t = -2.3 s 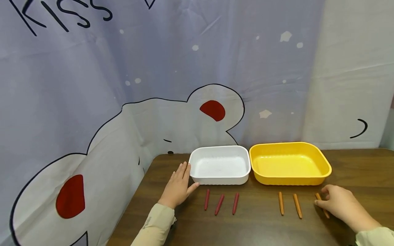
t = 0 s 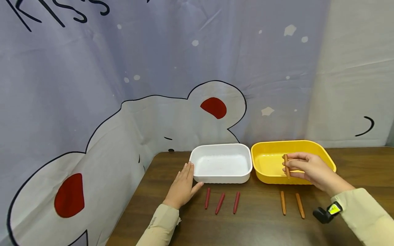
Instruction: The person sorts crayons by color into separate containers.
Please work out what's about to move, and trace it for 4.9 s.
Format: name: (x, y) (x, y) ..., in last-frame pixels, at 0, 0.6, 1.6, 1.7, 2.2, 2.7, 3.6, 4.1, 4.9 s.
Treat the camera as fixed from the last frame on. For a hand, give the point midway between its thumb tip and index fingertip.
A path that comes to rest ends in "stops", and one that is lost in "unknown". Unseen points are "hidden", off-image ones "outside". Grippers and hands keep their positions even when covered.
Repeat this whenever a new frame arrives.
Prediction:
orange crayon: (287, 166) (273, 161) (257, 165) stops
right hand: (281, 159) (267, 155) (262, 157) (262, 156) (267, 160) (278, 176) (293, 190) unknown

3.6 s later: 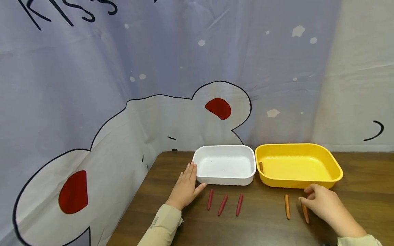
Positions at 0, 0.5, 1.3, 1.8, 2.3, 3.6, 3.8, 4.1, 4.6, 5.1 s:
orange crayon: (305, 211) (306, 210) (306, 208) (302, 205) (300, 201) (290, 166) (285, 164) (283, 165) (278, 168) (279, 169)

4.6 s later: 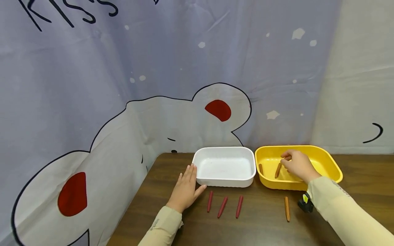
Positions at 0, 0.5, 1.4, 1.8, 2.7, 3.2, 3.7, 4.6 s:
orange crayon: (288, 209) (288, 209) (288, 209) (287, 209) (289, 210) (288, 209) (284, 202) (294, 173)
right hand: (278, 158) (282, 165) (283, 195) (281, 199) (280, 199) (279, 197) (276, 192) (286, 165)

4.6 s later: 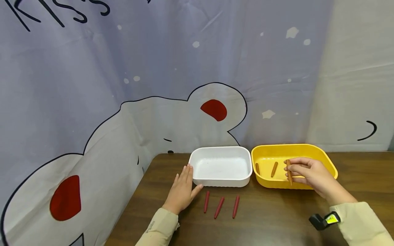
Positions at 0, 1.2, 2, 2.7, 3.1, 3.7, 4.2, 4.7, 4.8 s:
orange crayon: (289, 172) (298, 168) stops
right hand: (282, 164) (297, 159) (287, 163) (274, 172) (259, 178) (250, 180) unknown

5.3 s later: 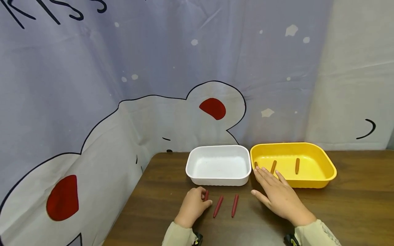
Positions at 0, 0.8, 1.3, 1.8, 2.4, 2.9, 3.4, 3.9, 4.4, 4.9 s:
red crayon: (206, 200) (205, 198) (211, 196) (216, 194) (220, 166) (229, 162) (235, 170) stops
left hand: (206, 196) (202, 196) (210, 196) (217, 189) (220, 163) (228, 161) (229, 162) (225, 160) (222, 177) (219, 189)

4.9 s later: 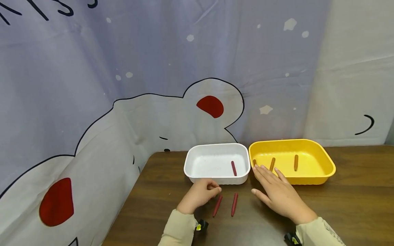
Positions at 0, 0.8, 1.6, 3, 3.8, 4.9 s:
red crayon: (217, 206) (217, 206) (218, 196) (219, 164) (220, 168) (229, 168)
left hand: (218, 189) (219, 198) (216, 196) (217, 156) (217, 164) (218, 166)

